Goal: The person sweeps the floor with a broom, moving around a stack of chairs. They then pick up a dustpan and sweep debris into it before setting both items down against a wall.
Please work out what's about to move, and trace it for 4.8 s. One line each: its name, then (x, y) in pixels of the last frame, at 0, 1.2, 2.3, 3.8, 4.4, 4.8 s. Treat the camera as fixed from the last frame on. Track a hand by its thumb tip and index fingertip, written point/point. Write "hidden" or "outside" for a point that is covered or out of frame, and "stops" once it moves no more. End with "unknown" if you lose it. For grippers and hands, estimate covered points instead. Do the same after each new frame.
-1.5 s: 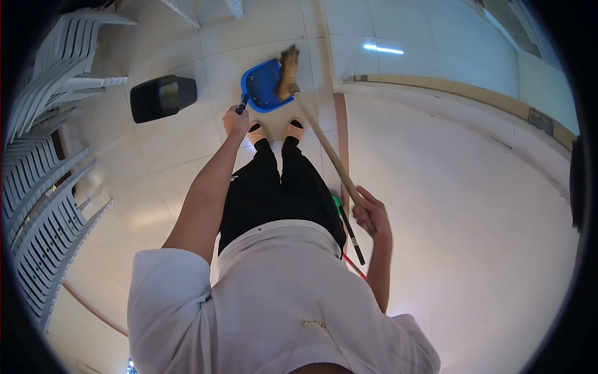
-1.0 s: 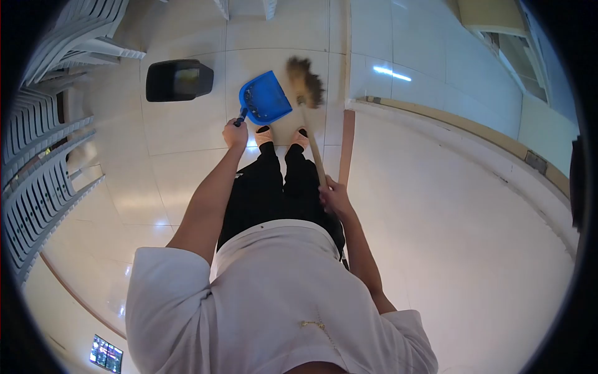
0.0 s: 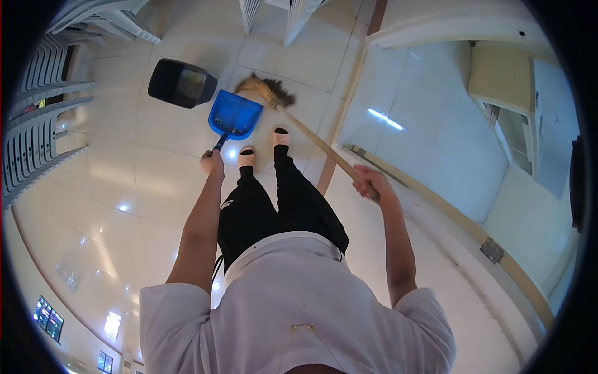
straw broom with wooden handle: (304, 129) (306, 99) (237, 59) (283, 102) (246, 182) (232, 169)
blue dustpan with black handle: (234, 117) (216, 117) (203, 122) (211, 151) (212, 176) (205, 205)
left hand: (217, 149)/(212, 148) (213, 152)/(208, 153) (209, 153)/(205, 155) (216, 175)/(213, 176) (215, 191)/(214, 192) (217, 223)/(216, 224)
right hand: (362, 171)/(357, 167) (343, 139)/(343, 134) (303, 77)/(301, 71) (348, 118)/(343, 109) (307, 178)/(305, 170) (272, 179)/(270, 171)

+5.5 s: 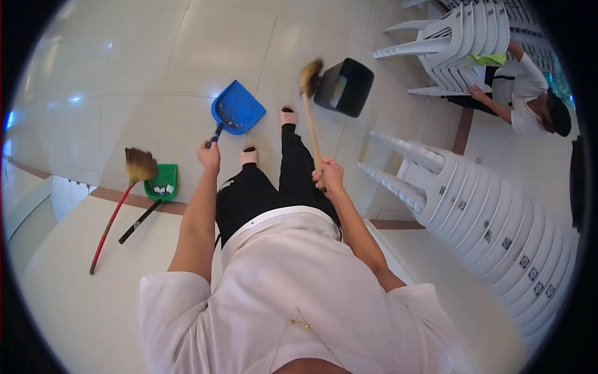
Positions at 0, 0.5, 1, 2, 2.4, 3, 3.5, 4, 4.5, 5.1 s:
straw broom with wooden handle: (310, 122) (380, 49) (358, 27) (250, 25) (206, 106) (227, 113) (215, 177) (196, 173) (206, 214) (166, 250)
blue dustpan with black handle: (235, 110) (261, 78) (246, 66) (194, 149) (189, 172) (189, 194) (189, 204) (191, 210) (193, 222) (181, 223)
left hand: (214, 140)/(207, 139) (232, 113)/(226, 112) (228, 109)/(222, 108) (203, 197)/(199, 196) (199, 208)/(197, 209) (201, 234)/(198, 233) (197, 228)/(195, 229) (205, 245)/(203, 245) (198, 243)/(197, 244) (180, 244)/(181, 253)
right hand: (320, 164)/(320, 157) (410, 101)/(406, 96) (363, 50)/(362, 50) (268, 38)/(268, 41) (256, 121)/(250, 113) (303, 124)/(298, 115) (253, 181)/(250, 176) (256, 160)/(254, 154) (236, 198)/(235, 194) (172, 247)/(173, 247)

